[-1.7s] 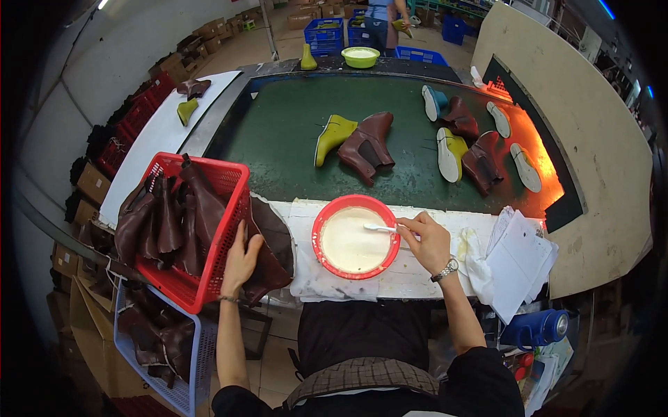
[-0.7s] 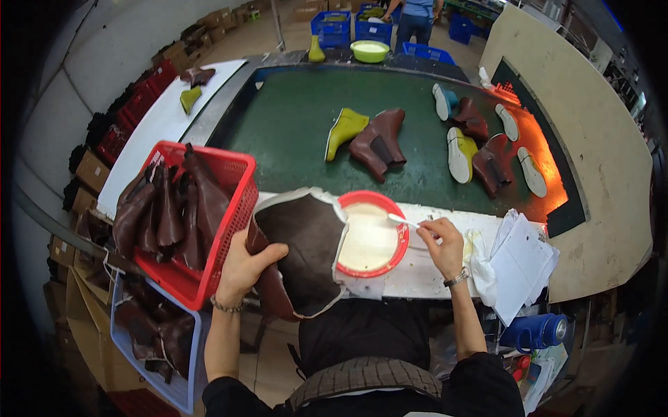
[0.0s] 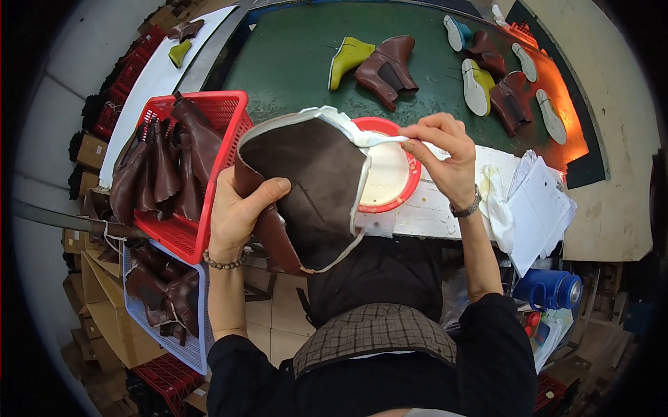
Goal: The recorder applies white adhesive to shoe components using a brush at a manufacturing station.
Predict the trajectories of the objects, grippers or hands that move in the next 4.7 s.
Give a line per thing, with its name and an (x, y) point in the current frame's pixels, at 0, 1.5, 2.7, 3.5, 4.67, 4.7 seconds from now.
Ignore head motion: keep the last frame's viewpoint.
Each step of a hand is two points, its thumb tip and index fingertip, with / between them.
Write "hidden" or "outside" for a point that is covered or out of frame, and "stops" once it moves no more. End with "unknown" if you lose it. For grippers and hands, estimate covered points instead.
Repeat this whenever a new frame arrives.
white and purple toothbrush: (395, 139) (414, 158) (395, 168) (388, 148) (416, 138) (408, 142)
brown leather boot upper: (303, 191) (276, 159) (305, 131) (304, 206) (282, 112) (286, 102)
left hand: (286, 180)/(279, 182) (274, 209)/(245, 178) (284, 178)/(244, 143) (265, 237)/(252, 206) (260, 182)/(283, 151) (259, 167)/(280, 140)
right hand: (405, 147)/(406, 133) (423, 166)/(424, 159) (407, 174)/(408, 167) (403, 152)/(405, 144) (427, 128)/(431, 136) (417, 134)/(421, 142)

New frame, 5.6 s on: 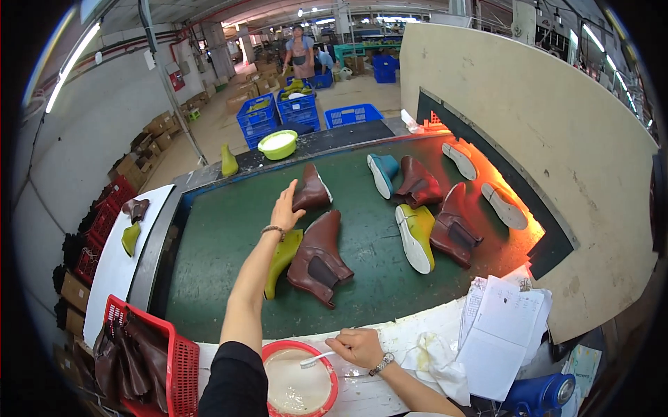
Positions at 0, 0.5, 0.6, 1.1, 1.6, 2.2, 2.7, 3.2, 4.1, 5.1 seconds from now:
white and purple toothbrush: (326, 354) (327, 348) (330, 344) (336, 342) (330, 351) (325, 343) (326, 345) (326, 348) (301, 396) (345, 345)
brown leather boot upper: (311, 190) (319, 202) stops
brown leather boot upper: hidden hidden hidden hidden hidden hidden hidden hidden (218, 389) outside
left hand: (303, 212)/(295, 179) (206, 290)/(209, 265) (178, 309)/(176, 284) (165, 341)/(150, 319) (247, 315)/(246, 283) (205, 320)/(217, 291) (195, 339)/(218, 309) (180, 364)/(213, 337) (173, 409)/(178, 412) outside/(213, 400)
right hand: (328, 342)/(341, 347) (331, 334)/(346, 341) (335, 332)/(348, 338) (340, 339)/(352, 339) (339, 331)/(341, 328) (334, 327)/(339, 321) (332, 328)/(337, 321) (334, 328)/(337, 322) (242, 379)/(231, 360) (362, 348)/(352, 337)

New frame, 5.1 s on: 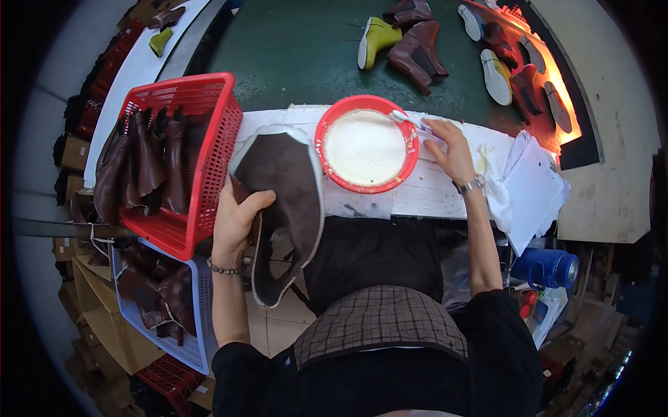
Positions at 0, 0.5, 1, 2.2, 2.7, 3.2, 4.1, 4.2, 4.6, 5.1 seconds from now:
white and purple toothbrush: (420, 126) (400, 131) (386, 145) (405, 141) (402, 109) (382, 163) (377, 136) (395, 147) (389, 137) (399, 142)
brown leather boot upper: (278, 208) (307, 208) (302, 189) (268, 151) (331, 158) (308, 109) (298, 199) (288, 202) (289, 198) (280, 195)
left hand: (268, 193)/(267, 164) (313, 187)/(315, 173) (297, 162)/(295, 142) (260, 200)/(249, 158) (299, 212)/(298, 186) (302, 153)/(269, 120) (246, 246)/(254, 221) (242, 240)/(245, 219) (245, 237)/(252, 216) (240, 236)/(249, 216)
right hand: (436, 133)/(431, 118) (420, 138)/(419, 127) (403, 150)/(403, 136) (419, 150)/(416, 140) (413, 119)/(416, 108) (399, 168)/(401, 154) (391, 142)/(393, 130) (402, 150)/(403, 140) (401, 143)/(399, 131) (411, 141)/(413, 139)

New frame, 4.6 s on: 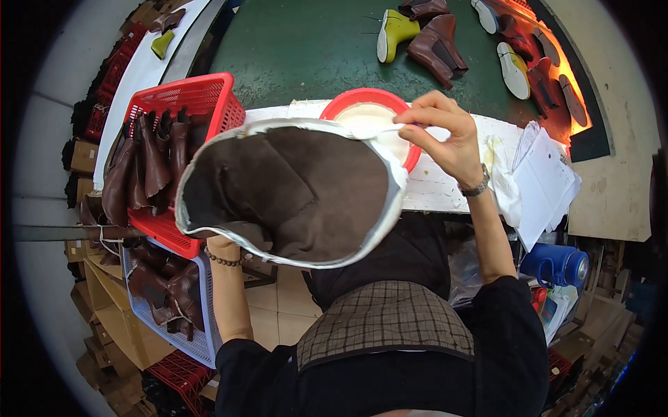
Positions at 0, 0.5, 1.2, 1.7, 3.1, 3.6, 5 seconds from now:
white and purple toothbrush: (388, 128) (402, 133) (378, 127) (370, 113) (389, 118) (435, 117) (424, 120)
brown leather boot upper: (292, 193) (283, 190) (313, 205) (329, 199) (325, 197) (287, 82) (330, 40)
left hand: (250, 233)/(256, 212) (244, 232)/(253, 212) (260, 225)/(273, 206) (266, 227)/(281, 211) (272, 205)/(281, 175) (255, 111)/(287, 99) (117, 199)/(100, 208)
right hand: (401, 134)/(399, 122) (415, 132)/(416, 130) (400, 126)/(395, 116) (391, 113)/(389, 99) (398, 124)/(396, 109) (444, 113)/(441, 116) (433, 108)/(427, 120)

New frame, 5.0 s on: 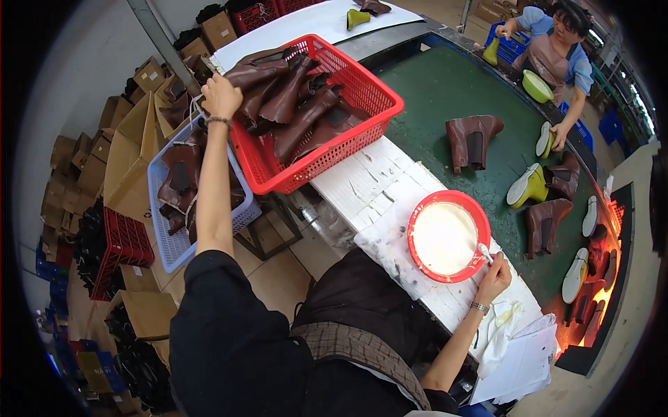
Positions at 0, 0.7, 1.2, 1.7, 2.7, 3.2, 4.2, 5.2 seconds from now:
white and purple toothbrush: (488, 256) (493, 258) (502, 257) (501, 261) (500, 263) (473, 241) (486, 249) (476, 260)
brown leather boot upper: (256, 73) (287, 104) (309, 112) stops
brown leather boot upper: (198, 208) (198, 208) (198, 208) (205, 187) (402, 322) (407, 303) (403, 252) (388, 192)
left hand: (238, 86)/(218, 76) (233, 72)/(251, 53) (117, 88)/(113, 77) (200, 184)/(192, 162) (330, 313)/(395, 214) (384, 311)/(412, 259) (403, 237)/(411, 225) (370, 217)/(379, 154)
right hand: (501, 253)/(490, 258) (503, 258)/(492, 262) (509, 260)/(510, 252) (507, 263)/(501, 258) (441, 285)/(446, 251) (429, 263)/(435, 249) (492, 258)/(496, 250) (479, 265)/(482, 265)

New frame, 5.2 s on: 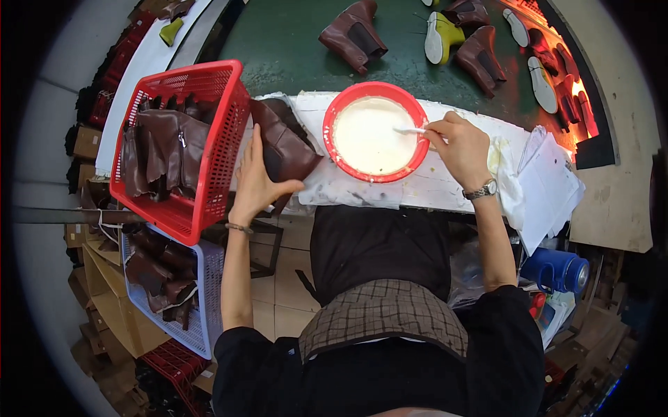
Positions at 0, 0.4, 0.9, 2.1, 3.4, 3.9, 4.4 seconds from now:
white and purple toothbrush: (420, 131) (428, 131) (415, 104) (384, 174) (389, 116) (373, 134) (391, 137)
brown leather boot upper: (282, 146) (279, 134) (333, 140) (328, 87) (327, 185) (365, 207) (340, 211)
left hand: (295, 177)/(254, 122) (267, 180)/(252, 129) (302, 206)/(273, 169) (313, 128)/(283, 102) (276, 203)/(277, 161) (307, 231)/(327, 194) (242, 193)/(261, 167)
right hand: (426, 134)/(429, 131) (437, 135)/(439, 131) (425, 111)/(423, 105) (402, 178)/(401, 170) (411, 117)/(406, 107) (397, 127)/(391, 116) (403, 138)/(400, 125)

